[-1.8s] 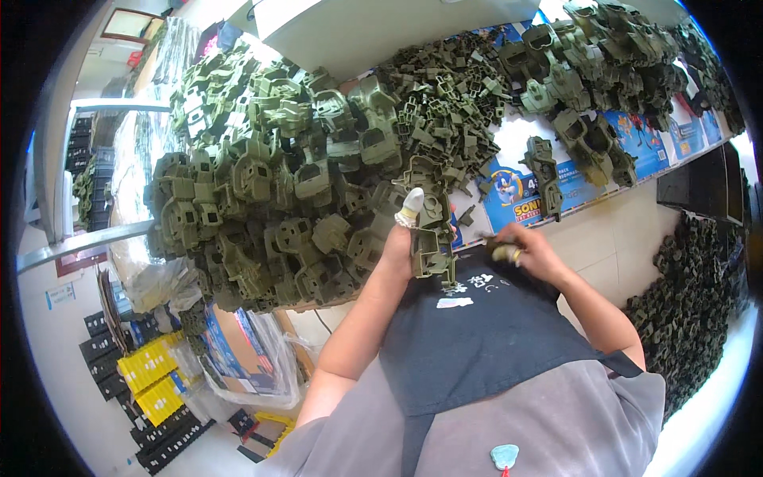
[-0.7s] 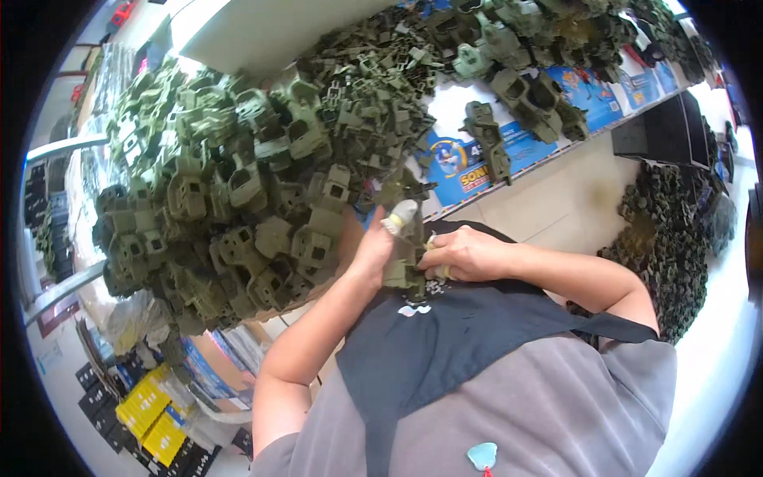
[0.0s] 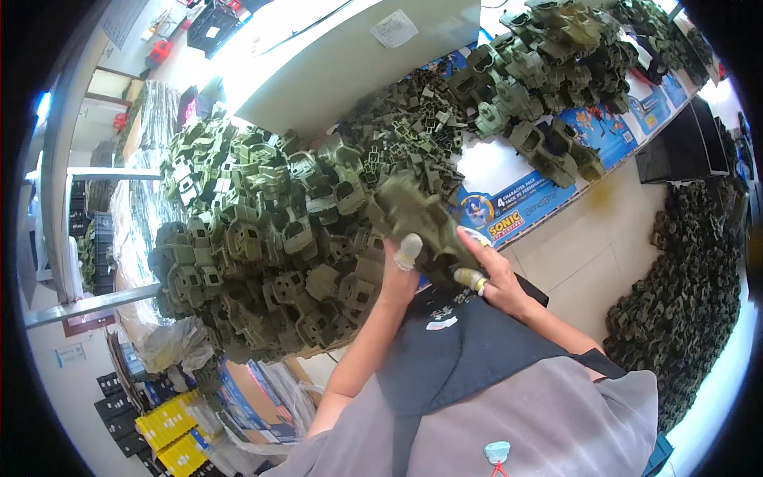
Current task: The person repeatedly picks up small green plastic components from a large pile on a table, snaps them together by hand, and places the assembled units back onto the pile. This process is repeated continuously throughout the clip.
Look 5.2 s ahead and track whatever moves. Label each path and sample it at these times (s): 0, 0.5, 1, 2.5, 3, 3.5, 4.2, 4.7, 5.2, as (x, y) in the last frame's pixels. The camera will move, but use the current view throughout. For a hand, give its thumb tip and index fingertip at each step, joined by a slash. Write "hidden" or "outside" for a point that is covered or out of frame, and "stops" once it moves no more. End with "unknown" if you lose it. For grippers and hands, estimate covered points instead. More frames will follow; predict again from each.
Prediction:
green plastic toy body half-shell: (405, 227) (396, 252) (457, 278) (455, 275) (433, 278) (435, 281) (436, 247) (453, 298) (455, 279)
green plastic mating half-shell: (432, 229) (400, 243) (465, 276) (461, 271) (441, 275) (443, 277) (448, 241) (460, 293) (457, 271)
left hand: (421, 244)/(398, 213) (414, 260)/(407, 233) (444, 297)/(462, 246) (439, 291)/(441, 230) (427, 306)/(413, 263) (429, 300)/(420, 263) (438, 264)/(403, 203) (449, 311)/(459, 265) (423, 308)/(393, 240)
right hand: (462, 273)/(460, 230) (450, 272)/(439, 233) (494, 281)/(466, 253) (480, 277)/(470, 253) (430, 302)/(405, 262) (456, 275)/(407, 256) (468, 264)/(471, 204) (495, 307)/(463, 266) (501, 298)/(494, 243)

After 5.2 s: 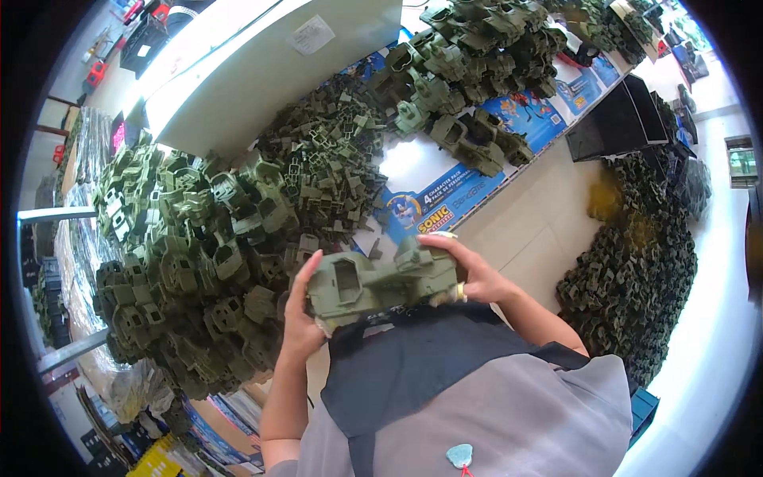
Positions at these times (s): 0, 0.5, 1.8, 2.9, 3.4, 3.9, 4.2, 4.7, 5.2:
green plastic toy body half-shell: (381, 286) (419, 264) (450, 160) stops
green plastic mating half-shell: (384, 278) (419, 257) (456, 155) stops
green plastic toy body half-shell: (272, 200) (272, 200) (285, 278) (326, 295) (342, 309) (350, 301) (357, 293) hidden hidden
green plastic mating half-shell: hidden hidden (418, 206) (425, 191) stops
small green plastic insert: hidden hidden hidden (358, 250) (369, 268) hidden hidden hidden hidden
left hand: (358, 318)/(318, 254) (387, 285)/(363, 227) (320, 296)/(270, 272) (328, 268)/(345, 260) (364, 301)/(363, 273) (363, 308)/(363, 287) (361, 301)/(363, 287) (316, 248)/(329, 247) (303, 236)/(324, 236)
right hand: (436, 297)/(421, 243) (451, 271)/(448, 228) (416, 254)/(415, 202) (389, 263)/(371, 249) (397, 276)/(375, 269) (384, 294)/(379, 288) (381, 292)/(377, 284) (383, 227)/(393, 208) (376, 218)/(380, 206)

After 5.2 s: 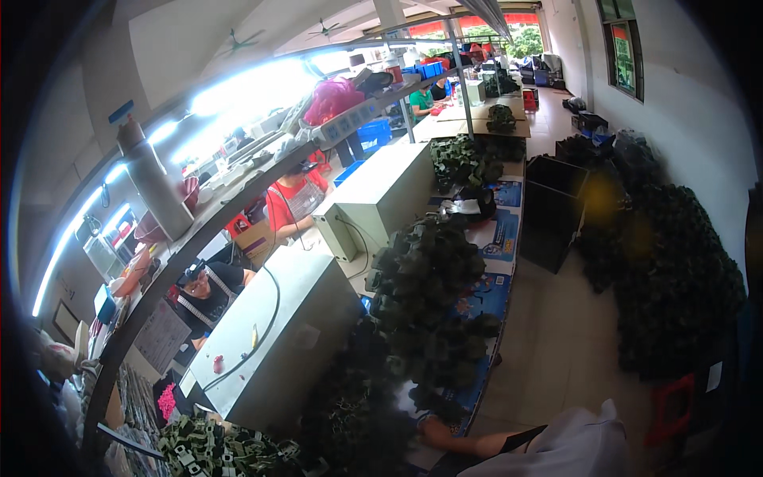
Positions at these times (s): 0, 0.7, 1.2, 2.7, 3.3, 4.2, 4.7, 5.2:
green plastic toy body half-shell: hidden outside outside (373, 468) (377, 457) (377, 465) (439, 469) (448, 476)
green plastic mating half-shell: (439, 405) (439, 405) (439, 405) (430, 401) (380, 445) (372, 460) (435, 465) (444, 471)
left hand: (362, 466)/(379, 463) (368, 474)/(388, 469) (396, 475)/(410, 469) (367, 463)/(366, 453) (393, 461)/(362, 454) (379, 464)/(374, 454) outside/(426, 453) outside/(435, 464)
right hand: (419, 437)/(418, 428) (426, 472)/(417, 465) outside (451, 422)/(443, 397) (428, 466)/(406, 439) (415, 462)/(405, 450) (458, 461)/(431, 453) (469, 470)/(444, 459)

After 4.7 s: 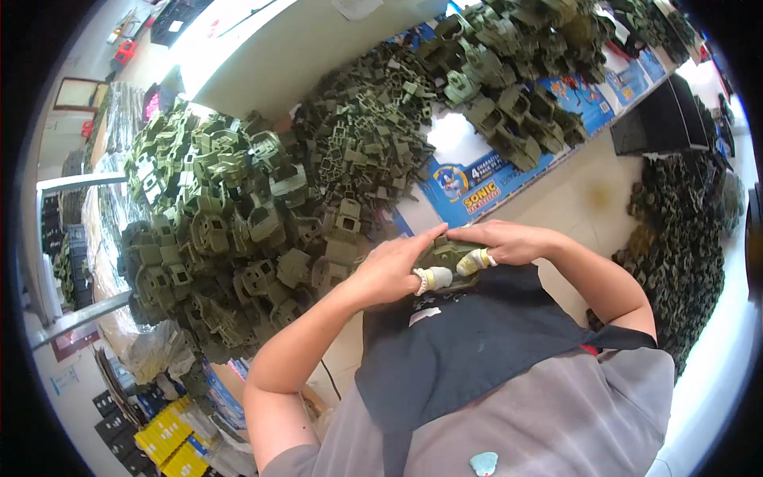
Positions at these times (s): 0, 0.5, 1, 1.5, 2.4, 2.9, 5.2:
green plastic toy body half-shell: (444, 259) (443, 272) (444, 271) (440, 275) (410, 269) (420, 231) (366, 262)
green plastic mating half-shell: (449, 254) (451, 266) (448, 266) (444, 270) (408, 265) (420, 225) (367, 253)
left hand: (431, 279)/(440, 224) (420, 283)/(439, 245) (423, 277)/(441, 241) (425, 276)/(437, 239) (409, 281)/(393, 238) (405, 265)/(369, 204) (337, 245)/(360, 231)
right hand: (471, 262)/(445, 229) (470, 280)/(451, 244) (468, 275)/(447, 241) (454, 271)/(443, 247) (416, 265)/(380, 234) (428, 232)/(398, 183) (431, 227)/(368, 204)

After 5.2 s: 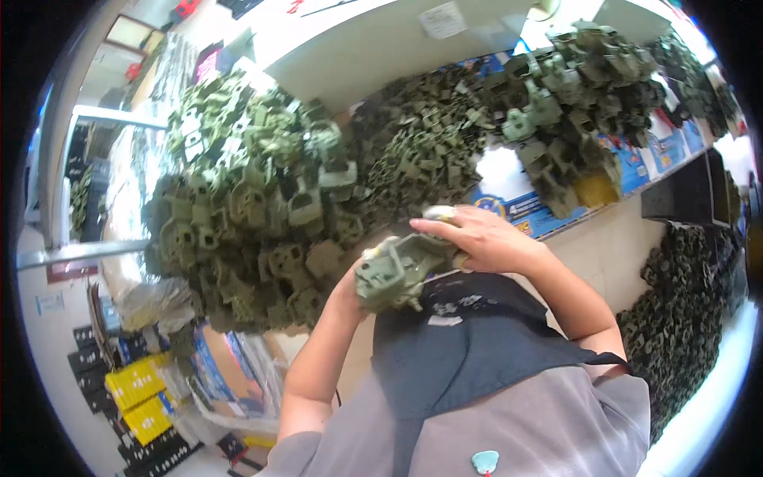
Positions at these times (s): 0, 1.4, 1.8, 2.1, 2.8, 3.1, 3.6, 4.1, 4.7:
green plastic toy body half-shell: (402, 272) (545, 180) stops
green plastic mating half-shell: (405, 264) (553, 177) stops
green plastic toy body half-shell: hidden (358, 252) (367, 267) (372, 268) (383, 271) (396, 280) (409, 291) (387, 282) (399, 266)
green plastic mating half-shell: hidden (505, 197) (491, 226) stops
small green plastic insert: hidden hidden hidden (453, 144) (457, 171) (431, 241) (437, 259) hidden hidden
left hand: (376, 249)/(400, 241) (326, 258)/(366, 246) (335, 247)/(377, 233) (360, 242)/(391, 236) (385, 242)/(408, 239) (412, 254)/(419, 236) (430, 283)/(430, 254) (379, 252)/(396, 251) (379, 242)/(414, 239)
right hand: (470, 253)/(420, 219) (503, 230)/(517, 199) (452, 154)/(450, 141) (455, 157)/(456, 142) (459, 180)/(460, 172) (464, 258)/(440, 245) (457, 269)/(451, 261) (467, 230)/(451, 219) (479, 292)/(476, 279)

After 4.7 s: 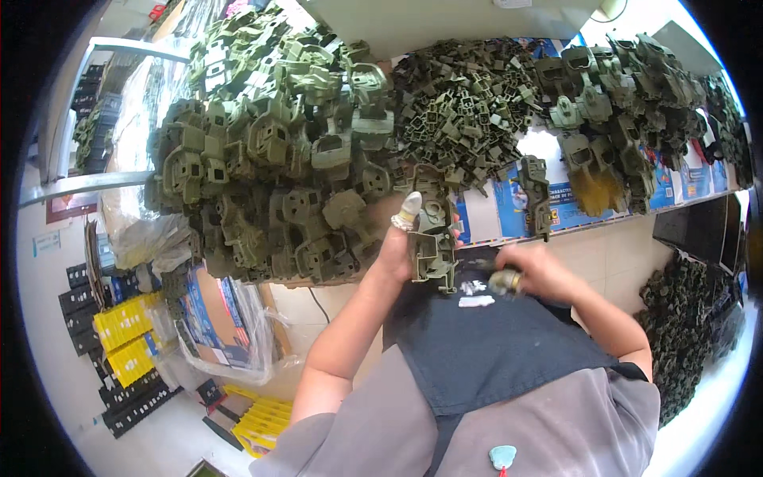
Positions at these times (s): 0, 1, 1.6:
green plastic toy body half-shell: (429, 229) (462, 252) (435, 197)
green plastic mating half-shell: (535, 194) (535, 194) (502, 171)
left hand: (409, 200)/(445, 203) (461, 222)/(467, 222) (415, 187)/(429, 171)
right hand: (504, 271)/(504, 256) (496, 292)/(477, 283) (502, 228)/(527, 182)

